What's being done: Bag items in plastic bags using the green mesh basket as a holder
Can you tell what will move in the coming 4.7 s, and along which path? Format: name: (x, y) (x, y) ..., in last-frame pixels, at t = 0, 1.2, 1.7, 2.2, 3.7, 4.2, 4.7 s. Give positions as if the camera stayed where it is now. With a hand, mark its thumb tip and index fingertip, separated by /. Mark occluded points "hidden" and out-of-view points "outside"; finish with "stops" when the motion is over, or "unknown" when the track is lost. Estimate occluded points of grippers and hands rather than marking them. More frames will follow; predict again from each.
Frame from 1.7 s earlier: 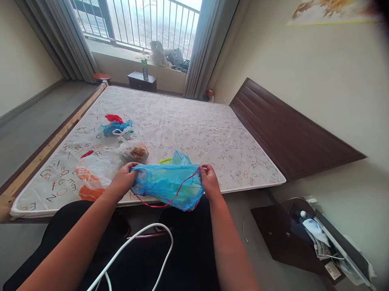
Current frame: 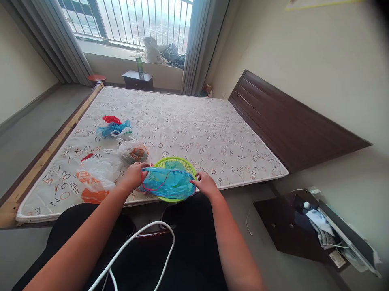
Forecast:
blue plastic bag with red drawstring: (170, 182) (172, 182) (167, 195) (172, 182) (171, 200) (170, 200) (175, 194)
green mesh basket: (174, 179) (174, 179) (174, 179) (174, 179) (171, 200) (170, 202) (172, 195)
left hand: (148, 171)/(149, 168) (149, 170)/(150, 169) (148, 181)/(150, 183) (150, 171)/(151, 168) (149, 175)/(156, 179) (154, 186)/(156, 183) (156, 184)/(157, 180)
right hand: (190, 181)/(194, 179) (201, 174)/(200, 175) (193, 192)/(195, 192) (197, 171)/(201, 172) (190, 176)/(185, 176) (171, 201)/(170, 198) (167, 194)/(169, 193)

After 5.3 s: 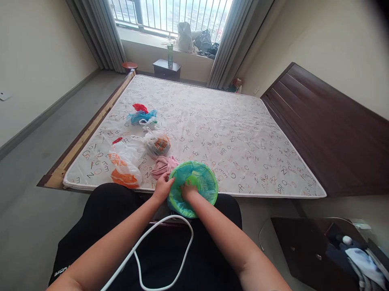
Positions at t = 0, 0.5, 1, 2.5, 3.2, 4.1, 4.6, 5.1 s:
blue plastic bag with red drawstring: (193, 188) (194, 191) (194, 190) (193, 181) (194, 183) (194, 180) stops
green mesh basket: (193, 190) (194, 192) (194, 192) (193, 181) (195, 184) (196, 182) (193, 181) (193, 181)
left hand: (175, 178)/(174, 174) (177, 180)/(176, 176) (178, 180)/(176, 176) (174, 180)/(172, 165) (202, 189)/(199, 184) (147, 166)/(145, 163) (129, 168)/(117, 162) (120, 164)/(119, 162)
right hand: (181, 193)/(180, 187) (185, 180)/(186, 177) (183, 185)/(186, 181) (200, 189)/(203, 195) (213, 188)/(215, 182) (214, 185)/(217, 181) (219, 185)/(217, 182) (222, 186)/(221, 184)

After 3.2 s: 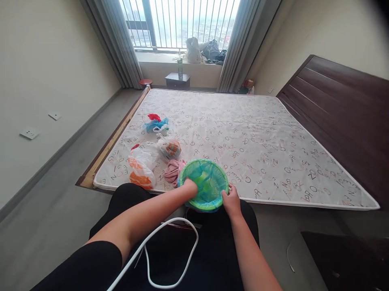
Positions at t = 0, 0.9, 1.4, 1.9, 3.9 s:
white and orange plastic bag: (142, 167) (142, 167) (142, 168) (138, 162) (161, 208)
left hand: (212, 191)/(209, 187) (160, 168)/(158, 166) (144, 171)/(135, 165) (137, 166)/(136, 165) (170, 189)/(173, 187)
right hand: (223, 191)/(225, 185) (224, 187)/(228, 184) (229, 187)/(228, 185) (233, 189)/(232, 187) (157, 226)/(157, 213)

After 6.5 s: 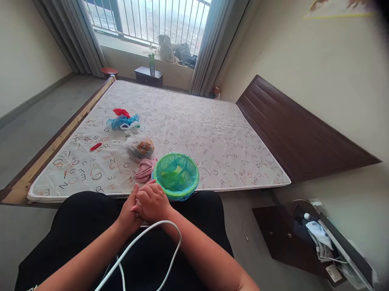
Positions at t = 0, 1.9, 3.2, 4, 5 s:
white and orange plastic bag: (139, 202) (153, 175) (170, 180) stops
left hand: (144, 186)/(156, 182) (164, 189)/(162, 192) (151, 181)/(150, 186) (161, 193)/(160, 194) (158, 190)/(159, 191)
right hand: (127, 209)/(138, 199) (167, 180)/(168, 175) (197, 180)/(195, 182) (199, 179)/(196, 180) (202, 179)/(200, 179)

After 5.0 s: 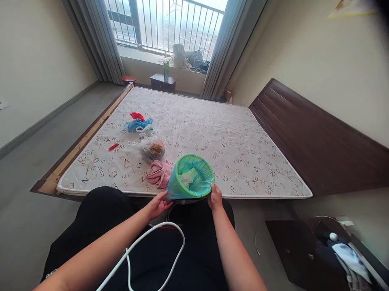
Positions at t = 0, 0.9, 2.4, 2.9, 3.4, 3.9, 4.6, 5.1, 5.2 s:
blue plastic bag with red drawstring: (190, 179) (185, 183) (172, 181) (173, 182) (174, 182) (176, 184) stops
green mesh basket: (193, 178) (185, 183) (170, 182) (171, 183) (172, 182) (173, 184) (174, 188) stops
left hand: (168, 191)/(169, 192) (159, 174)/(158, 167) (153, 183)/(153, 179) (152, 183)/(154, 178) (152, 183)/(153, 180) stops
right hand: (211, 183)/(209, 183) (205, 185)/(204, 189) (193, 182)/(193, 180) (193, 186)/(194, 185) (198, 186)/(199, 182) (202, 185)/(202, 182) (197, 185)/(196, 186) (202, 187)/(200, 182) (205, 186)/(204, 181)

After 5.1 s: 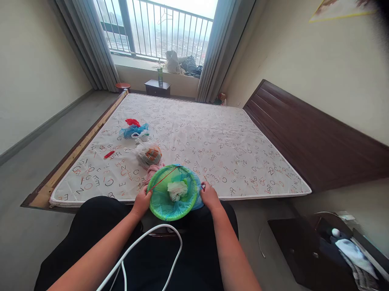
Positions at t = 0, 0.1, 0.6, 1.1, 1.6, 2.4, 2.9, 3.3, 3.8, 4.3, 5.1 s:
blue plastic bag with red drawstring: (175, 192) (176, 191) (173, 189) (173, 190) (176, 186) (181, 185) (183, 185) (182, 183) (181, 190) stops
green mesh basket: (173, 193) (173, 192) (169, 190) (170, 191) (174, 187) (175, 187) (175, 187) (184, 184) (183, 189) stops
left hand: (153, 189)/(154, 186) (152, 189)/(154, 186) (148, 188)/(149, 185) (149, 185)/(148, 184) (153, 183)/(148, 181) (181, 181)/(179, 175) (180, 174)/(176, 169) (169, 167)/(165, 162) (167, 165)/(163, 160) (186, 157)/(184, 152) (160, 180)/(156, 185)
right hand: (201, 190)/(199, 186) (203, 189)/(202, 184) (202, 180)/(202, 182) (202, 179)/(204, 183) (204, 175)/(204, 177) (197, 182)/(198, 181) (182, 196)/(185, 184) (197, 191)/(196, 190) (201, 191)/(202, 194) (202, 188)/(201, 180) (230, 169)/(225, 173)

